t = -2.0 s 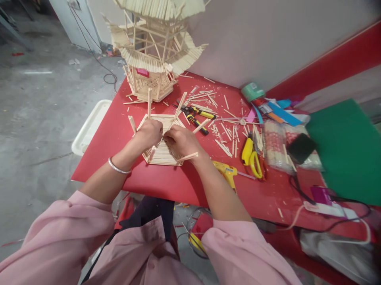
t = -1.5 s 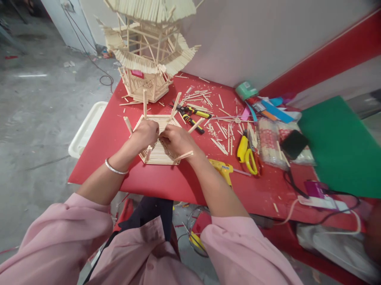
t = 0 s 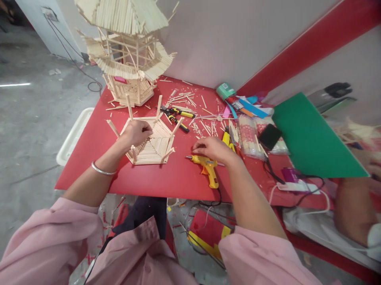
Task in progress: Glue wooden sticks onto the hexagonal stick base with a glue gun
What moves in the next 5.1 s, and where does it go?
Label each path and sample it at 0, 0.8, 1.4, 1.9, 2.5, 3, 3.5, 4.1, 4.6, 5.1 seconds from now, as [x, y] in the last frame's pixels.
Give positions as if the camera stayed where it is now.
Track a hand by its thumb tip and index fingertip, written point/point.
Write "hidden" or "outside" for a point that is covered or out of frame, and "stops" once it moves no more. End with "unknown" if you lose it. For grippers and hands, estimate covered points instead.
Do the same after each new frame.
yellow hot glue gun: [208, 165] [208, 165] [208, 165] [208, 165] [206, 166] [212, 141] [177, 134] [168, 134] stops
short wooden stick piece: hidden [196, 154] [172, 133] [157, 125] [155, 123] [151, 126] hidden hidden hidden hidden
left hand: [150, 132]/[150, 135] [149, 132]/[150, 135] [162, 127]/[157, 135] [162, 125]/[157, 129] [153, 127]/[154, 125] [148, 129]/[149, 129] [146, 131]/[147, 131] [145, 134]/[147, 135] stops
right hand: [195, 150]/[194, 152] [201, 155]/[197, 156] [176, 133]/[171, 134] [165, 127]/[159, 126] [203, 175]/[209, 172] [209, 152]/[213, 145] [173, 144]/[182, 135] [169, 143]/[174, 135] stops

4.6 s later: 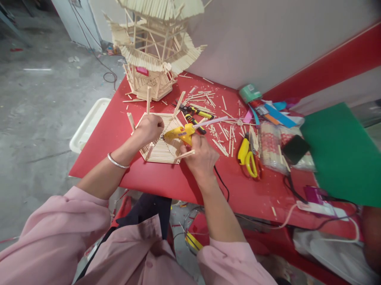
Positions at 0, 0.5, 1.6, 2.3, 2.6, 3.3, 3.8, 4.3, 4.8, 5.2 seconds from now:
yellow hot glue gun: [185, 134] [184, 133] [184, 133] [185, 134] [186, 134] [187, 134] [184, 133] [197, 139] [226, 176] [227, 176]
left hand: [159, 130]/[162, 132] [159, 130]/[162, 133] [159, 131]/[161, 134] [159, 132]/[161, 135] [159, 132]/[161, 135] [158, 132]/[161, 135] [158, 133]/[161, 135] [159, 133]/[161, 135] [165, 131]/[166, 133] [171, 130]/[168, 131]
right hand: [184, 143]/[190, 134] [185, 142]/[191, 134] [187, 143]/[191, 135] [188, 142]/[192, 134] [189, 143]/[192, 135] [190, 143]/[193, 136] [187, 142]/[190, 135] [189, 147]/[201, 142] [220, 179]/[227, 182] [190, 144]/[187, 147]

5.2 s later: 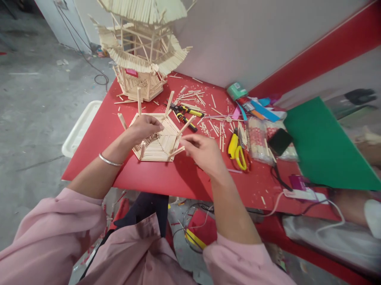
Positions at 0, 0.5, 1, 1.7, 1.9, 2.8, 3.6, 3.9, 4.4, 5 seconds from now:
left hand: [164, 129]/[161, 130] [162, 128]/[161, 129] [157, 129]/[163, 128] [153, 125]/[158, 123] [153, 127]/[156, 127] [153, 135]/[157, 136] stops
right hand: [181, 141]/[179, 144] [163, 129]/[162, 128] [163, 129]/[158, 127] [160, 135]/[155, 139] [161, 133]/[156, 135] [161, 138]/[155, 139] [160, 138]/[156, 139] [160, 138]/[156, 139] [163, 135]/[155, 134] [212, 165]/[207, 165]

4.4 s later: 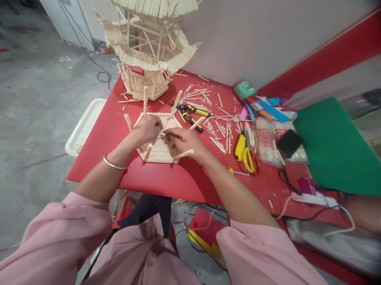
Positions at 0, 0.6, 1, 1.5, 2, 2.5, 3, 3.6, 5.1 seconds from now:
right hand: [168, 136]/[160, 134] [218, 167]/[213, 166] [221, 138]/[218, 137] [212, 130]/[209, 130] [212, 128]/[209, 128] [217, 127]/[216, 127] [209, 132]/[208, 133] [189, 150]/[185, 151] [166, 136]/[164, 136]

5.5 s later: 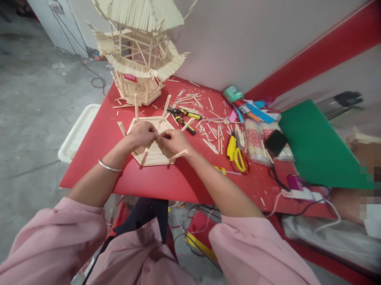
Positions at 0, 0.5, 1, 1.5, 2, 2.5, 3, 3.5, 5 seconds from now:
left hand: [153, 137]/[155, 138] [149, 137]/[154, 136] [149, 134]/[154, 134] [150, 132]/[154, 131] [150, 129]/[155, 128] [158, 125]/[161, 127] [161, 109]/[166, 121] [157, 110]/[165, 119] [167, 124]/[162, 128]
right hand: [159, 138]/[157, 141] [160, 139]/[157, 140] [156, 137]/[154, 137] [157, 138]/[156, 139] [163, 134]/[164, 137] [194, 144]/[194, 144] [209, 115]/[207, 115] [207, 107]/[207, 108] [193, 144]/[186, 133]

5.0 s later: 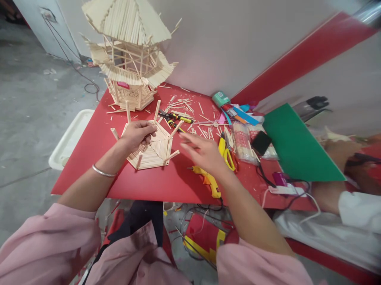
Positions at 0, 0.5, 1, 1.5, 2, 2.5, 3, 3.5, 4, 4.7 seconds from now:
yellow hot glue gun: [208, 177] [208, 174] [208, 158] [186, 140] [171, 137] [169, 138] [169, 138] [169, 138] stops
left hand: [160, 128]/[155, 131] [151, 133]/[154, 132] [147, 133]/[151, 133] [145, 133]/[150, 134] [144, 134]/[149, 135] [145, 136]/[149, 137] [144, 137]/[149, 139] [144, 139]/[149, 140] [145, 139]/[149, 141] [146, 139]/[154, 131]
right hand: [185, 146]/[179, 136] [208, 184]/[212, 179] [206, 170]/[209, 162] [181, 151]/[189, 146] [171, 145]/[175, 137] [170, 146]/[173, 139] [171, 146]/[173, 140] [172, 145]/[173, 141] [173, 145]/[175, 140] [174, 146]/[177, 140]

